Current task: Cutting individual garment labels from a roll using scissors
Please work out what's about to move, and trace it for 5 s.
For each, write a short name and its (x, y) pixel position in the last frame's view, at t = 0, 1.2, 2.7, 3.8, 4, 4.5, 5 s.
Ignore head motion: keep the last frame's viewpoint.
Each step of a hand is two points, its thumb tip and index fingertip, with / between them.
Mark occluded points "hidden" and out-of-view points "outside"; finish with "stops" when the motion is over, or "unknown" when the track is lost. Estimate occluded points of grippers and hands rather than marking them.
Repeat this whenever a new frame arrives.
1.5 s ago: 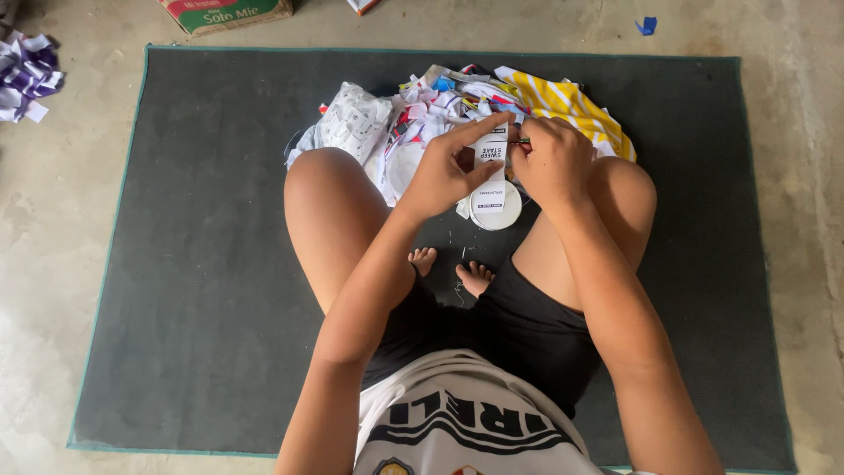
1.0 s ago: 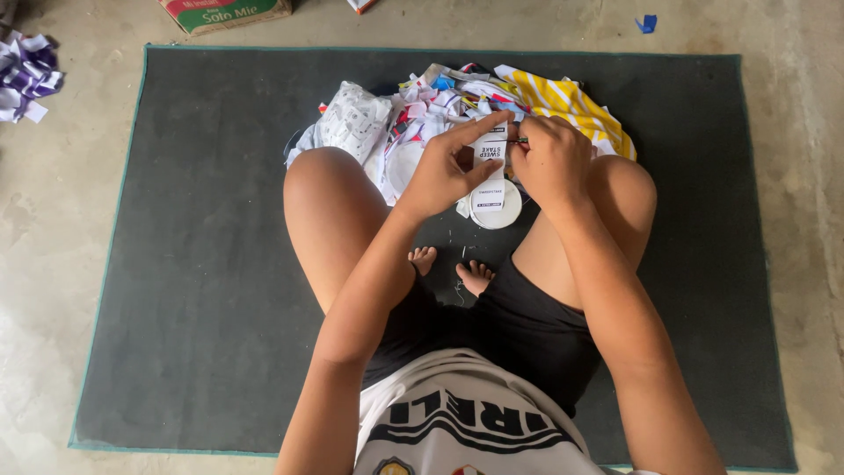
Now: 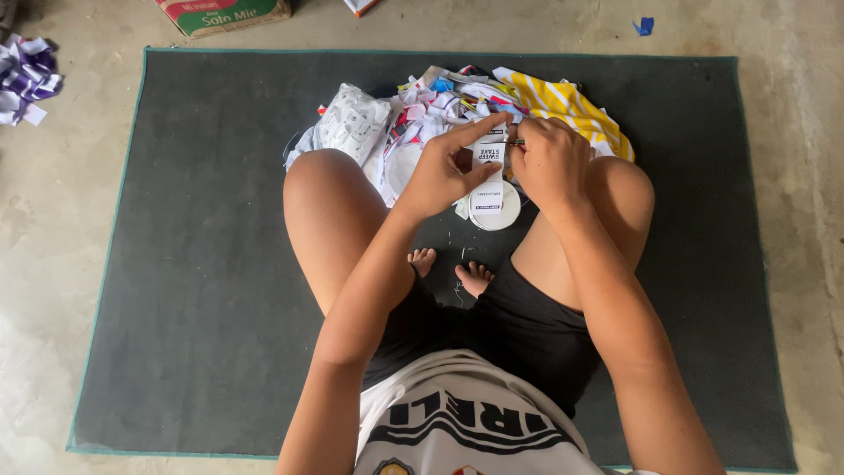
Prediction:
small red-handled scissors: (517, 142) (515, 144) (624, 110) (637, 109) (625, 105) (557, 144) (582, 120)
white printed label strip: (488, 170) (490, 172) (546, 169) (566, 133) (565, 137) (514, 159) (524, 151)
left hand: (500, 167)/(506, 113) (501, 169)/(510, 115) (500, 245)/(531, 224) (423, 169)/(417, 159) (438, 162)/(422, 136) (515, 174)/(498, 128) (515, 186)/(523, 161)
right hand: (520, 141)/(529, 151) (522, 140)/(525, 151) (625, 74)/(594, 77) (615, 93)/(593, 98) (596, 100)/(579, 101) (533, 148)/(515, 137) (545, 107)/(538, 103)

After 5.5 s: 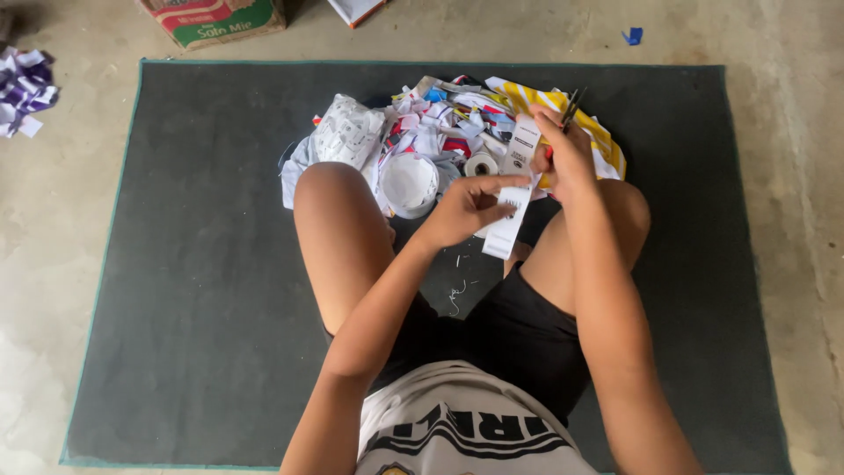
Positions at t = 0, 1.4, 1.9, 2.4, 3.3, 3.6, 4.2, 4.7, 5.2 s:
small red-handled scissors: (566, 119) (531, 143) (523, 148) (521, 155) (516, 155) stops
white printed label strip: (513, 187) (488, 160) (482, 164) (489, 175) stops
left hand: (510, 206)/(524, 179) (491, 160)/(489, 126) (485, 163)/(486, 132) (495, 171)/(498, 134) (497, 175)/(503, 137) stops
right hand: (535, 114)/(532, 109) (514, 147)/(542, 157) (511, 152)/(532, 157) (522, 155)/(533, 163) (521, 159)/(527, 161) stops

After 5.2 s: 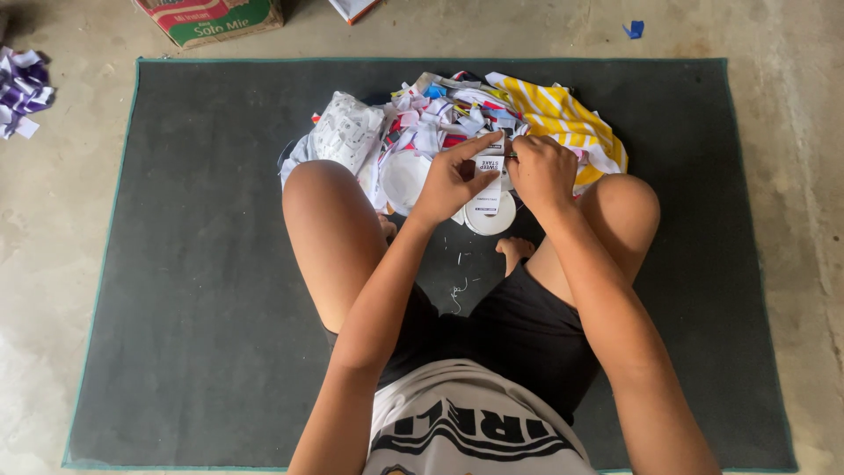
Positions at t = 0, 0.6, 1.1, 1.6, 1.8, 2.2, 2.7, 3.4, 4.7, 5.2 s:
small red-handled scissors: (509, 154) (508, 156) (545, 132) (615, 114) (669, 111) (654, 116) (633, 124) (566, 143) (536, 136) (538, 152)
white printed label strip: (488, 175) (488, 177) (482, 170) (525, 171) (550, 160) (572, 139) (563, 140) (515, 153) (477, 177) (473, 172)
left hand: (498, 175)/(502, 137) (498, 175)/(501, 138) (490, 169)/(490, 125) (496, 217)/(520, 193) (484, 229)/(510, 208) (434, 186)/(454, 161) (418, 166)/(419, 158) (510, 160)/(491, 107) (484, 166)/(495, 138) (476, 170)/(479, 134)
right hand: (519, 155)/(521, 159) (518, 156)/(521, 159) (522, 137)/(518, 125) (576, 100)/(553, 98) (637, 85)/(608, 86) (627, 92)/(607, 93) (603, 106)/(585, 108) (539, 138)/(516, 124) (518, 143)/(518, 143) (540, 119)/(525, 154)

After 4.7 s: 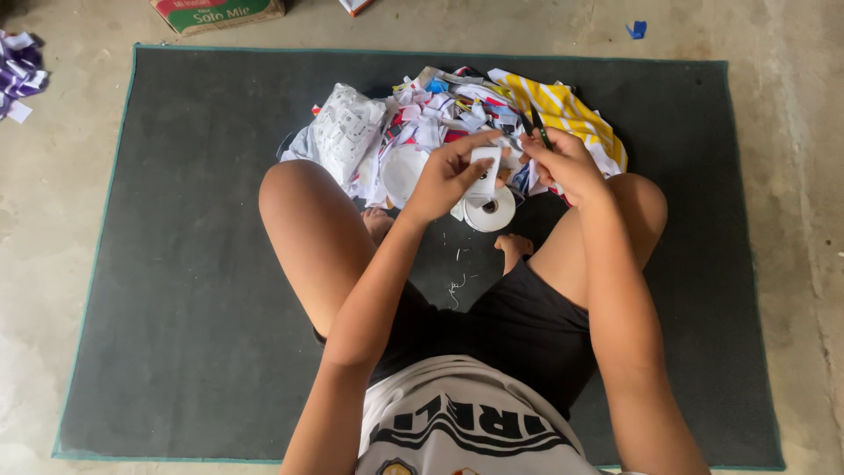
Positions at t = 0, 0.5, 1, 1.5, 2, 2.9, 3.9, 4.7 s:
small red-handled scissors: (541, 132) (543, 148) (523, 151) (530, 154) (520, 154) (519, 155) (516, 155) (537, 145)
left hand: (490, 160)/(502, 133) (481, 164)/(485, 128) (489, 163)/(494, 129) (494, 165)/(497, 125) (501, 172)/(504, 138) (500, 172)/(501, 138) (503, 174)/(505, 137) (495, 165)/(494, 123)
right hand: (523, 139)/(522, 138) (547, 114)/(530, 150) (532, 132)/(533, 160) (551, 127)/(548, 152) (532, 132)/(532, 153) (531, 133)/(531, 153) (529, 133)/(529, 155) (543, 129)/(536, 148)

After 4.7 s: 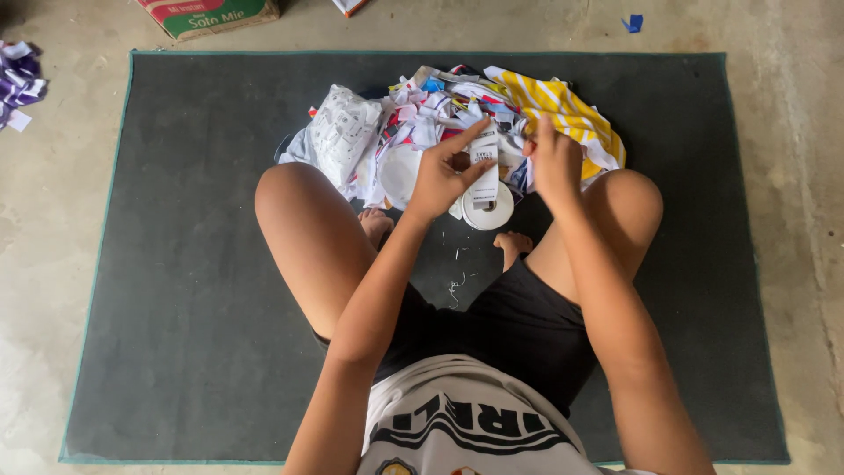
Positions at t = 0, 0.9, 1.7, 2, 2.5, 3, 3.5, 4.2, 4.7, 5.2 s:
small red-handled scissors: (533, 142) (635, 103) (607, 122) (587, 124) (563, 132) (567, 127) (564, 127) (534, 127) (527, 137) (523, 149)
white printed label strip: (484, 165) (537, 152) (537, 129) (529, 142) (505, 151) (517, 176) (515, 192) (479, 163) (477, 167) (482, 170)
left hand: (491, 163)/(488, 122) (484, 230)/(506, 208) (427, 179)/(428, 174) (417, 172)/(415, 169) (485, 144)/(480, 116) (518, 200)/(520, 146) (517, 213)/(534, 183) (480, 163)/(472, 126) (480, 167)/(475, 121) (492, 176)/(487, 131)
right hand: (538, 126)/(532, 145) (599, 84)/(590, 74) (573, 101)/(567, 89) (548, 116)/(546, 104) (528, 131)/(517, 118) (536, 122)/(516, 111) (529, 120)/(516, 108) (523, 136)/(520, 138) (512, 146)/(531, 150) (518, 146)/(537, 160)

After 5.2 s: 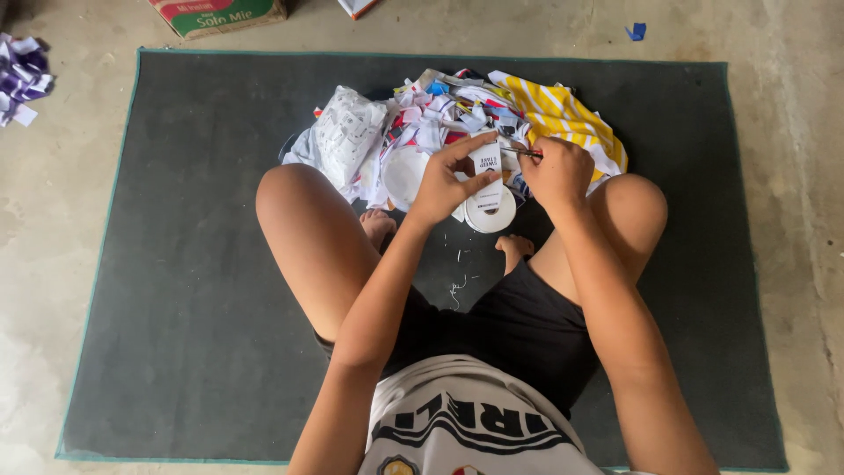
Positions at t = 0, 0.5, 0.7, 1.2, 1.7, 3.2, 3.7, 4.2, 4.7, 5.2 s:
small red-handled scissors: (527, 153) (525, 154) (524, 153) (519, 160) (515, 162) (515, 162) (515, 162) (513, 164) (513, 165) (548, 133)
right hand: (522, 151)/(541, 165) (521, 151)/(539, 165) (520, 146)/(538, 163) (520, 158)/(531, 167) (524, 164)/(530, 167) (528, 163)/(530, 166) (525, 163)/(529, 167) (524, 164)/(527, 167) (521, 165)/(524, 168) (524, 140)/(520, 127)

